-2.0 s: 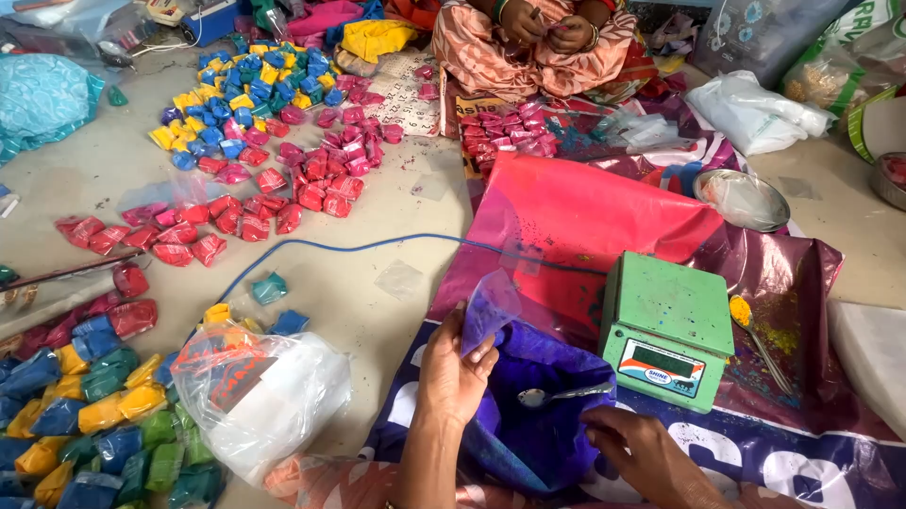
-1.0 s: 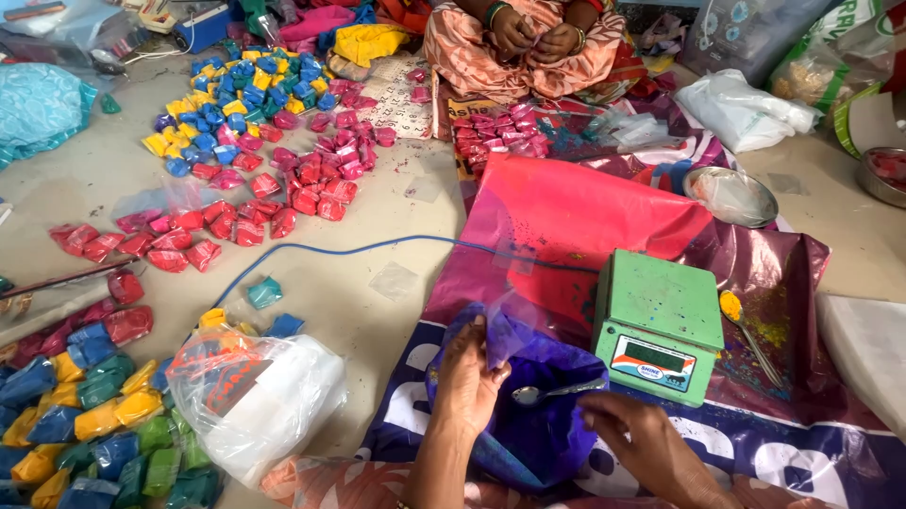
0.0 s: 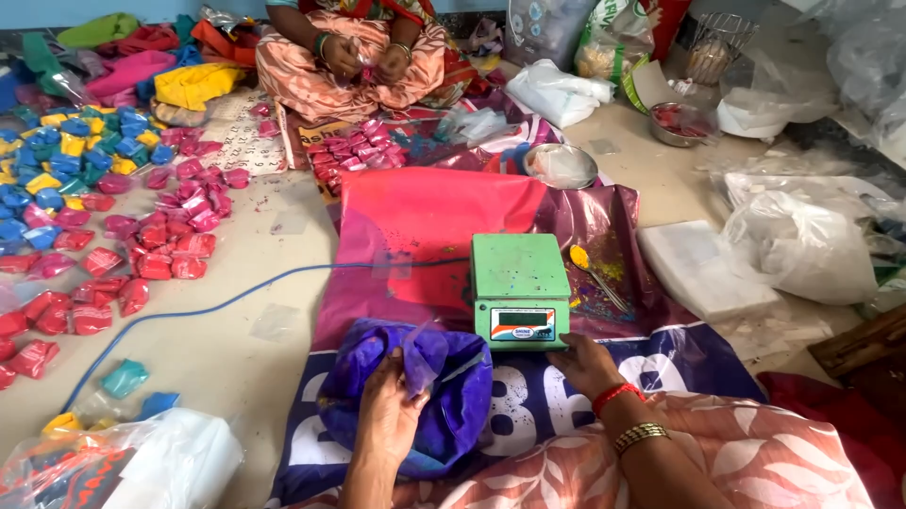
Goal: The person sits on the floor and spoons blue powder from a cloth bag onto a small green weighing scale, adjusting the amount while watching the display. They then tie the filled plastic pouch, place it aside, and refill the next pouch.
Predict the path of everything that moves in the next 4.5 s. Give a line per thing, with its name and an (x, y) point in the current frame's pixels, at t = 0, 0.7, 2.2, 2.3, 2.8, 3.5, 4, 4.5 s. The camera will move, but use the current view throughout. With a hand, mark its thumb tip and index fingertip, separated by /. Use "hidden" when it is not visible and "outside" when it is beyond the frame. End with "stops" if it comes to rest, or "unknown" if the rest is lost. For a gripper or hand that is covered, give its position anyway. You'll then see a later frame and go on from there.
small clear plastic pouch of blue powder: (422, 359) (424, 356) (426, 363) (426, 363) (421, 361) (448, 381) (484, 381) (519, 369)
left hand: (396, 351)/(404, 359) (395, 349)/(404, 352) (397, 351)/(407, 353) (398, 351)/(407, 354) (394, 350)/(400, 359) (419, 363)/(433, 367) (451, 368)/(458, 375) (483, 382)/(492, 378)
right hand: (566, 335)/(557, 337) (563, 331)/(551, 329) (552, 345)/(550, 341) (552, 343)/(548, 340) (552, 355)/(553, 355) (468, 389)/(475, 371) (503, 375)/(506, 367) (542, 352)/(541, 344)

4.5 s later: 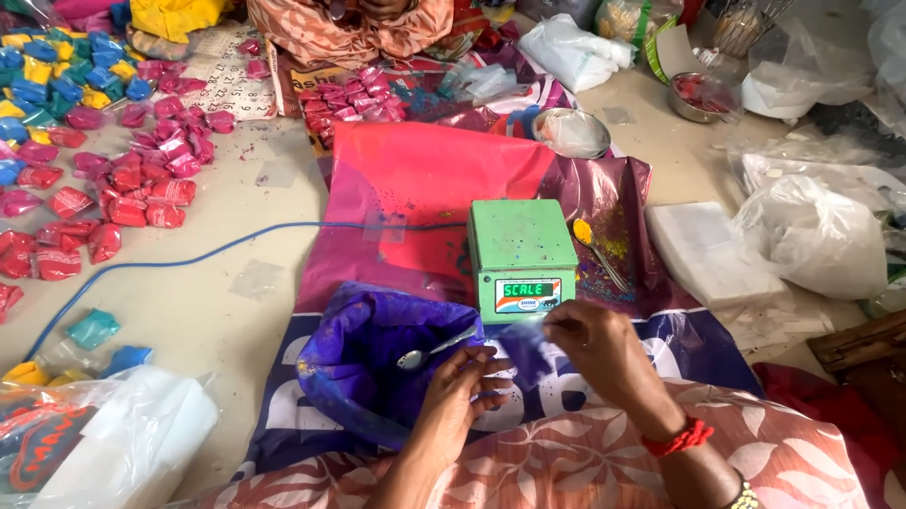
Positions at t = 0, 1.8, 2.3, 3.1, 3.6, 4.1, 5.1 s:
small clear plastic pouch of blue powder: (524, 349) (598, 327) (600, 323) (605, 317) (599, 316) (601, 305) (623, 237)
right hand: (550, 332)/(548, 325) (613, 306)/(608, 297) (615, 303)/(612, 292) (620, 299)/(616, 290) (614, 300)/(612, 291) (617, 284)/(614, 273) (647, 221)/(650, 216)

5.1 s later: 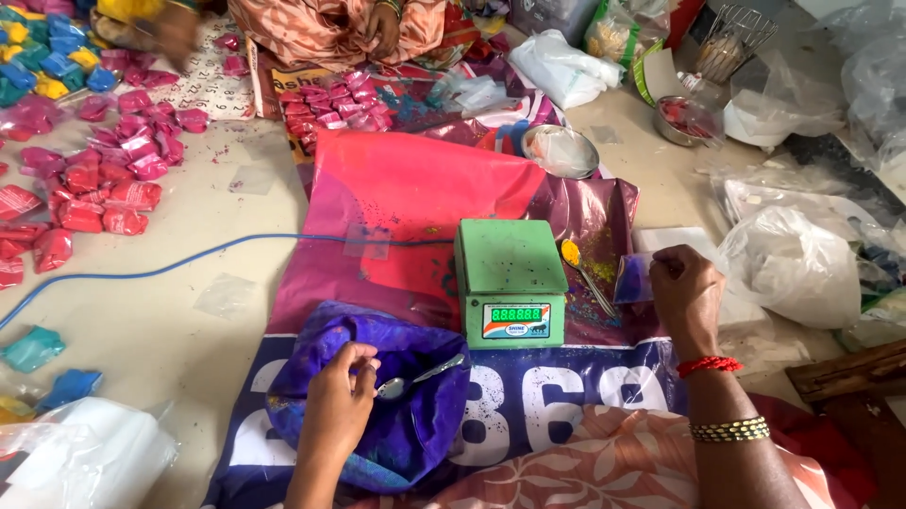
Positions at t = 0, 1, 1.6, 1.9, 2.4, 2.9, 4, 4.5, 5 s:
small clear plastic pouch of blue powder: (634, 279) (628, 293) (612, 289) (527, 242) (514, 265) stops
left hand: (374, 366)/(372, 351) (380, 375)/(379, 364) (386, 372)/(383, 362) (391, 367)/(386, 357) (392, 368)/(386, 356) (392, 376)/(387, 364) stops
right hand: (657, 262)/(659, 256) (646, 275)/(647, 264) (632, 272)/(633, 261) (556, 228)/(556, 224) (560, 263)/(559, 260) (607, 315)/(606, 309) (611, 313)/(612, 308) (611, 313)/(611, 305) (605, 317)/(608, 310)

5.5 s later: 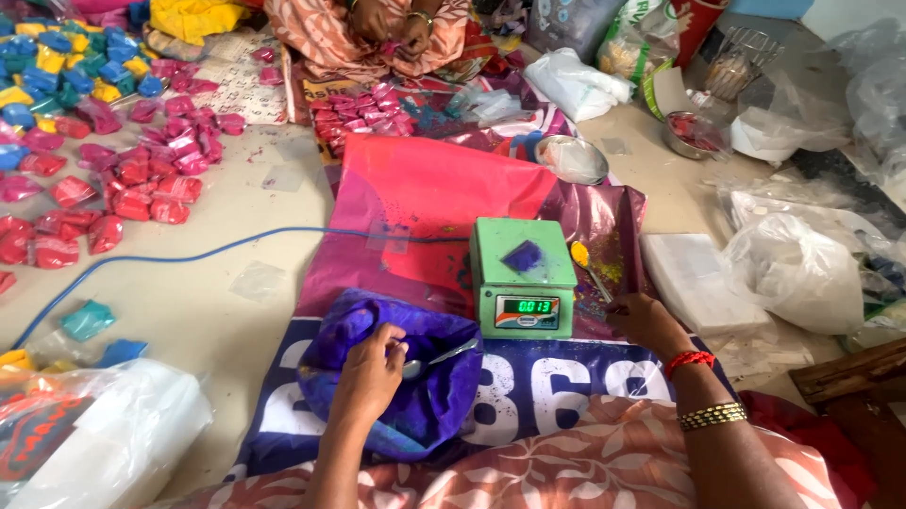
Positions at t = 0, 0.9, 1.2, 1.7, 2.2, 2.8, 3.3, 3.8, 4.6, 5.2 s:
small steel spoon: (439, 358) (434, 369) (433, 366) (430, 358) (513, 330) (585, 277) (573, 272) (580, 275) (555, 314) (474, 370)
right hand: (608, 317)/(609, 312) (460, 366)/(449, 358) (452, 363)/(441, 357) (456, 347)/(445, 351) (549, 334)/(539, 328) (607, 285)/(609, 276) (595, 285)/(590, 273) (602, 288)/(598, 279) (595, 337)/(591, 324) (491, 389)/(478, 369)

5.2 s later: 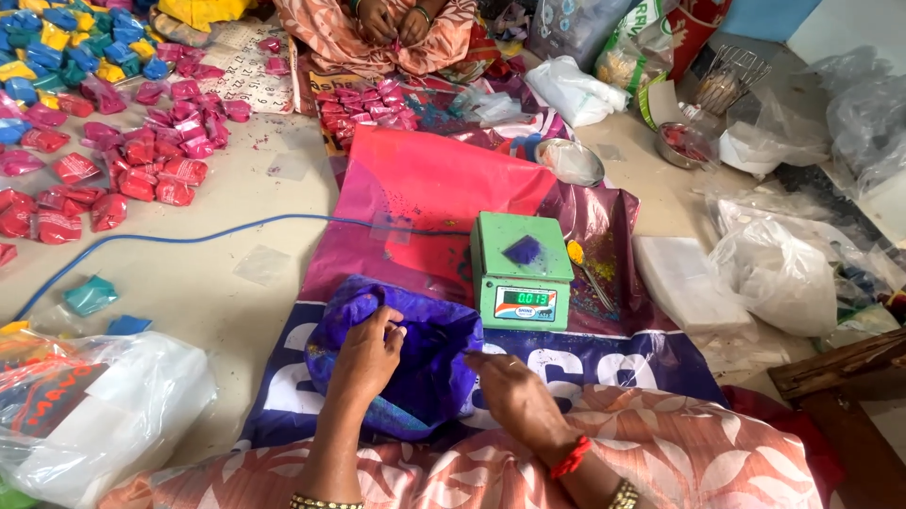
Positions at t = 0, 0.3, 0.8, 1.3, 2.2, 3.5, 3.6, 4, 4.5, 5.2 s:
small steel spoon: (469, 355) (513, 310) (585, 281) (563, 268) (574, 296) (579, 290) (577, 282) (561, 269) (560, 275) (503, 325)
right hand: (485, 374)/(472, 354) (541, 336)/(539, 317) (605, 296)/(605, 284) (584, 286)/(580, 272) (604, 320)/(601, 310) (609, 308)/(605, 298) (601, 299)/(598, 288) (584, 286)/(581, 271) (588, 292)/(583, 284) (543, 346)/(537, 331)

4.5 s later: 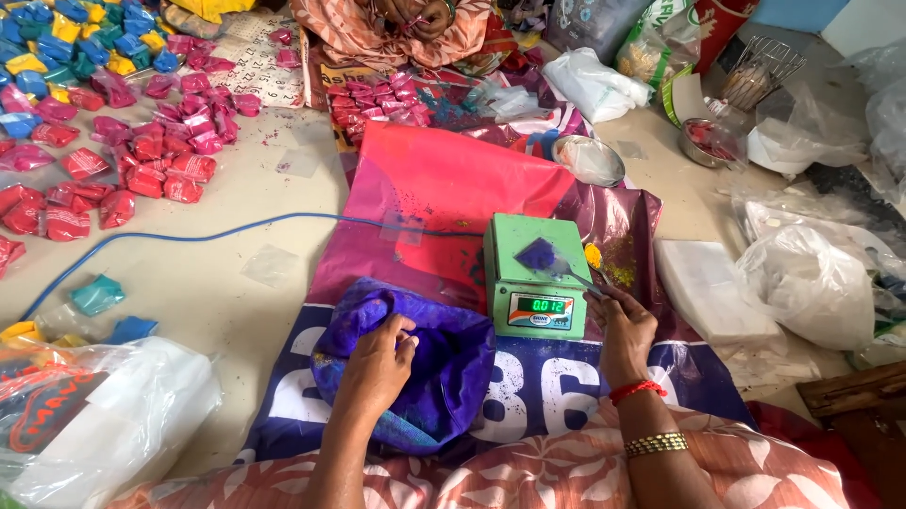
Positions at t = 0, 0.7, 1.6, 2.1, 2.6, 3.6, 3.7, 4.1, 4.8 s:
small steel spoon: (578, 280) (518, 333) (477, 362) (460, 360) (458, 359) (445, 350) stops
left hand: (415, 339)/(409, 326) (412, 339)/(406, 326) (412, 342)/(405, 330) (411, 344)/(407, 331) (413, 343)/(408, 331) (416, 337)/(409, 323) (415, 336)/(408, 322) (400, 356)/(399, 336) (391, 393)/(394, 374)
right hand: (606, 296)/(601, 287) (559, 354)/(552, 339) (520, 367)/(510, 354) (494, 377)/(483, 359) (491, 379)/(482, 361) (566, 251)/(562, 244) (572, 218)/(573, 212) (518, 200)/(528, 212) (508, 203)/(522, 210)

